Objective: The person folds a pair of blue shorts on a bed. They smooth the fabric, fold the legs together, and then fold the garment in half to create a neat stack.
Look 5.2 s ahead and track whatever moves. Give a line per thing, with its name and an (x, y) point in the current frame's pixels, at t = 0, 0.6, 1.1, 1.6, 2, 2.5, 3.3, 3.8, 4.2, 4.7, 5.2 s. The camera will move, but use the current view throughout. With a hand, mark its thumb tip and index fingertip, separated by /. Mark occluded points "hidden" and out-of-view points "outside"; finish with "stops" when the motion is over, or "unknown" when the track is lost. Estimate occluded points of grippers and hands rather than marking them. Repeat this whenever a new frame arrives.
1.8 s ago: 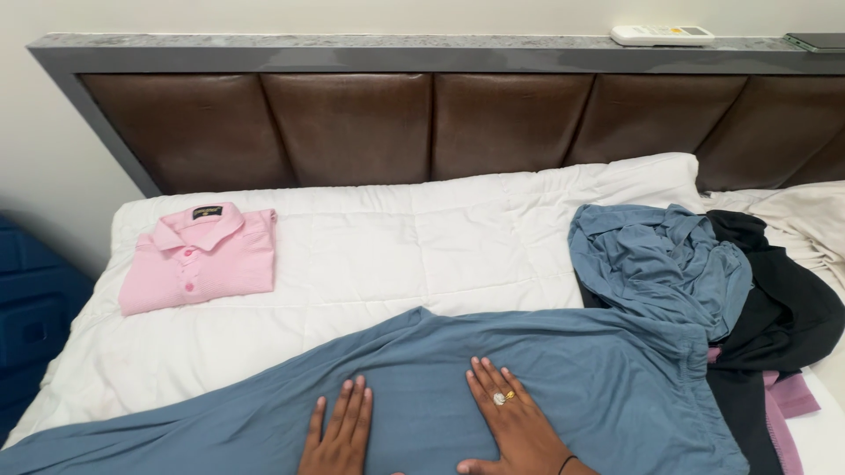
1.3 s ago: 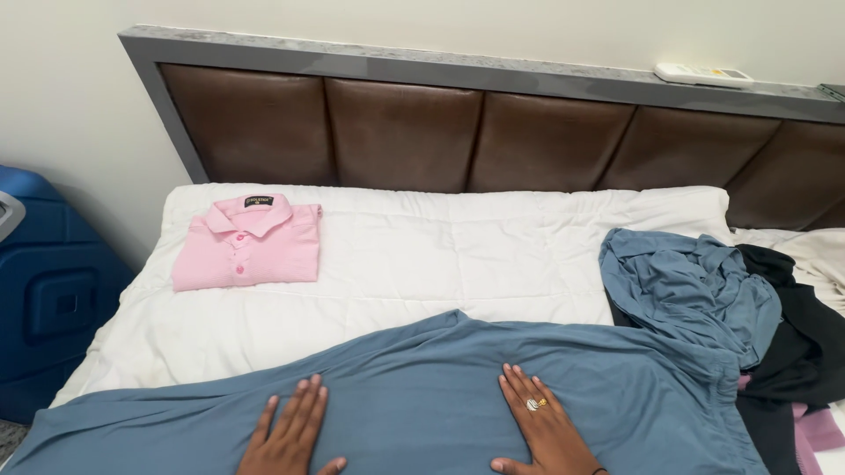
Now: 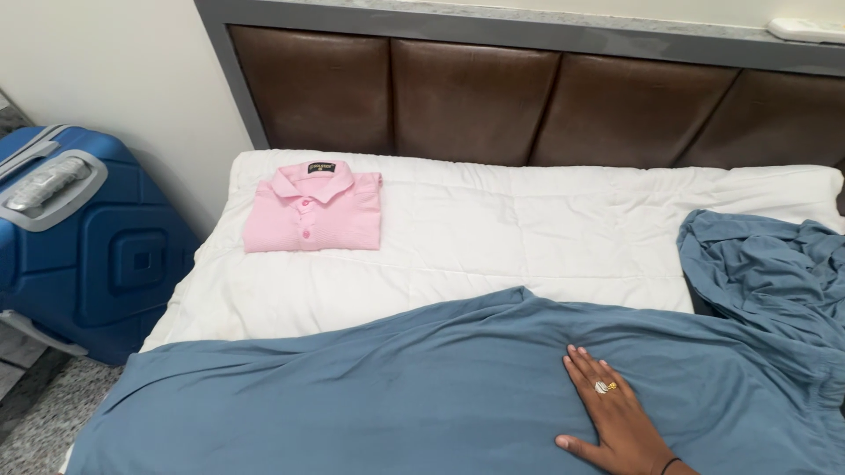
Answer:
blue trousers with elastic waistband: (456, 393) (454, 395) (471, 396) (503, 416) (525, 418) (529, 411) (511, 419) (510, 415) (505, 403) (513, 409) (504, 406)
right hand: (553, 436)/(564, 355) (554, 433)/(567, 354) (554, 434)/(568, 355) (557, 438)/(570, 363) (554, 442)/(570, 368) (460, 427)/(457, 413) (354, 376)/(367, 358) (302, 452)/(333, 382) (317, 457)/(353, 388) (338, 399)/(359, 345) (334, 453)/(358, 388)

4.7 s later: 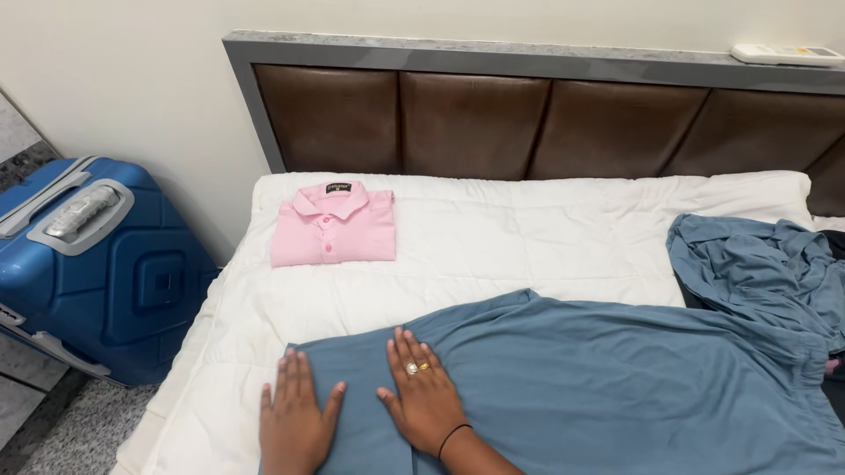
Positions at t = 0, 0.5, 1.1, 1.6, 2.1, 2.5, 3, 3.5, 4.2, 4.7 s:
blue trousers with elastic waistband: (535, 389) (526, 389) (531, 392) (538, 390) (520, 394) (533, 392) (552, 385) (546, 377) stops
left hand: (339, 384)/(298, 353) (351, 394)/(323, 356) (354, 386)/(329, 344) (325, 375)/(281, 352) (389, 398)/(356, 356) (475, 382)/(438, 340) (550, 432)/(520, 369) (545, 441)/(520, 370) (584, 461)/(571, 394) outside/(784, 416)
right hand: (376, 388)/(391, 339) (375, 439)/(390, 381) (369, 451)/(388, 387) (402, 449)/(410, 388) (564, 404)/(574, 354) (660, 389)/(671, 347) (600, 404)/(603, 351) (621, 374)/(635, 328) (759, 372)/(773, 365) (777, 418)/(808, 428)

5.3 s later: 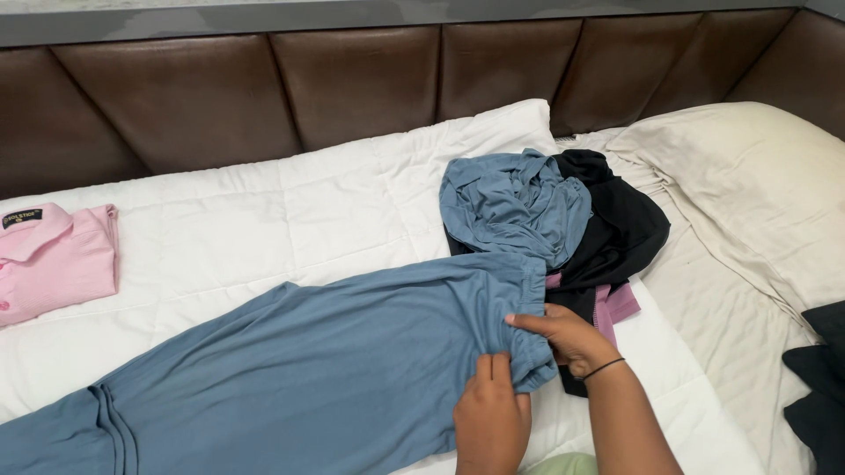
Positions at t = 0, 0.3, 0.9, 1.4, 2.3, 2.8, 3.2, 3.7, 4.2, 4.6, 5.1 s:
blue trousers with elastic waistband: (317, 380) (303, 386) (240, 403) (234, 382) (239, 385) (238, 381) (235, 384) (240, 392) (237, 397) (218, 412) (219, 431)
left hand: (517, 393)/(505, 364) (481, 405)/(465, 361) (337, 383)/(346, 364) (335, 404)/(331, 363) (333, 367)/(281, 344) (341, 373)/(299, 343) (341, 368)/(315, 318) (367, 361)/(337, 322) (358, 371)/(328, 332) (354, 374)/(316, 338) (358, 458)/(328, 399)
right hand: (510, 319)/(507, 323) (483, 342)/(494, 301) (376, 359)/(383, 326) (356, 368)/(363, 318) (389, 330)/(424, 301) (417, 309)/(421, 311) (353, 351)/(378, 307) (370, 338)/(384, 295) (370, 339)/(381, 298) (367, 394)/(385, 341) (359, 420)/(382, 360)

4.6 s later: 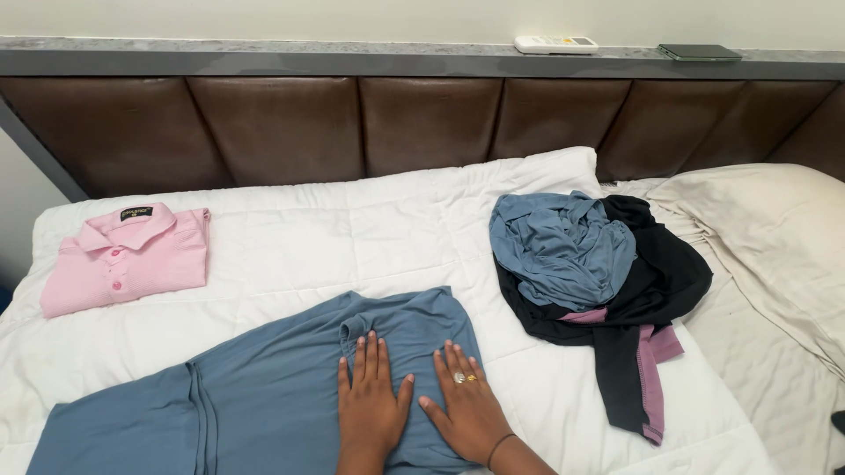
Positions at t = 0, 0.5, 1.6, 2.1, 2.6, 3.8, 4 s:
blue trousers with elastic waistband: (291, 396) (289, 414) (283, 407) (288, 400) (284, 412) (287, 421) (286, 407)
left hand: (409, 378)/(377, 341) (408, 458)/(383, 399) (407, 444)/(371, 389) (399, 428)/(377, 366) (400, 430)/(375, 372) stops
right hand: (423, 396)/(440, 350) (415, 419)/(436, 367) (417, 367)/(429, 325) (419, 368)/(435, 324) (404, 387)/(412, 336) (429, 370)/(441, 324) (405, 388)/(413, 336)

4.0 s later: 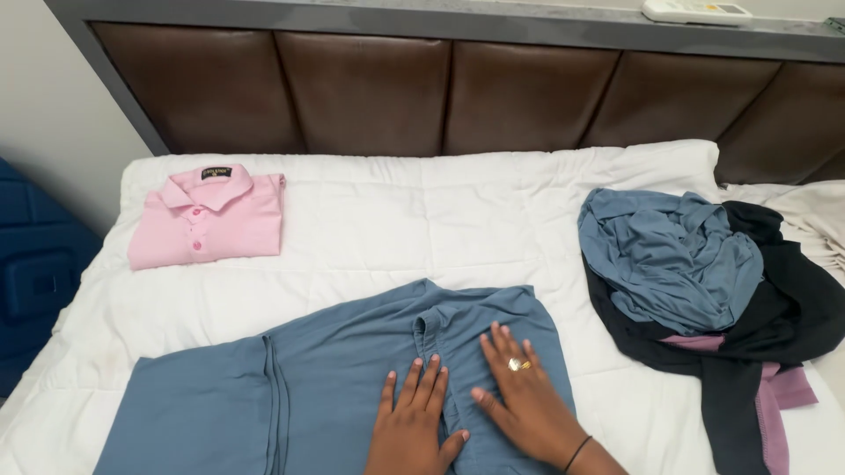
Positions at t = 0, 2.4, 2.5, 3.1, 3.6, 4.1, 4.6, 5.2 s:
blue trousers with elastic waistband: (350, 389) (344, 396) (344, 389) (342, 375) (355, 367) (350, 369) (353, 378) (351, 379)

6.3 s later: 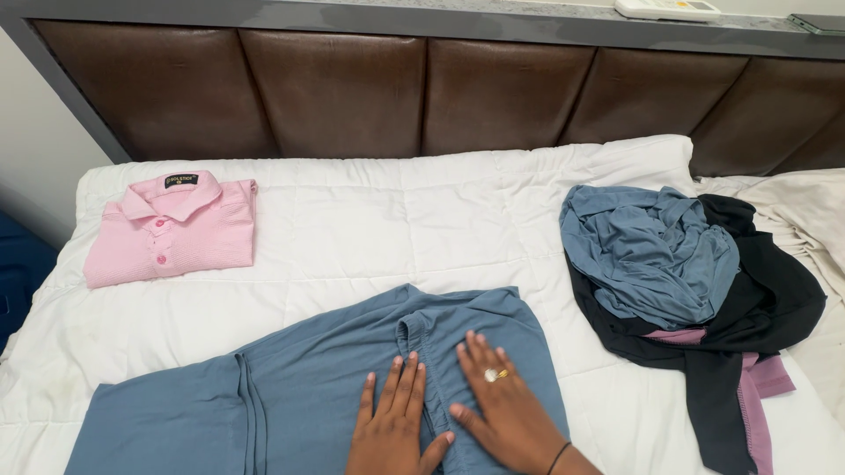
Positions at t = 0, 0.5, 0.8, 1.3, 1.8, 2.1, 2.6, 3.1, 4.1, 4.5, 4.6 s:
left hand: (450, 434)/(414, 366) (448, 429)/(403, 362) (421, 410)/(378, 356) (448, 422)/(412, 363) (432, 409)/(396, 350) (446, 428)/(414, 367) (449, 422)/(413, 364) (432, 412)/(406, 358) (389, 382)/(350, 341) (376, 384)/(352, 341) (369, 379)/(342, 338)
right hand: (454, 403)/(465, 344) (474, 387)/(491, 333) (467, 397)/(479, 341) (461, 400)/(473, 343) (478, 383)/(491, 328) (474, 386)/(487, 331) (449, 410)/(464, 349) (443, 412)/(459, 353) stops

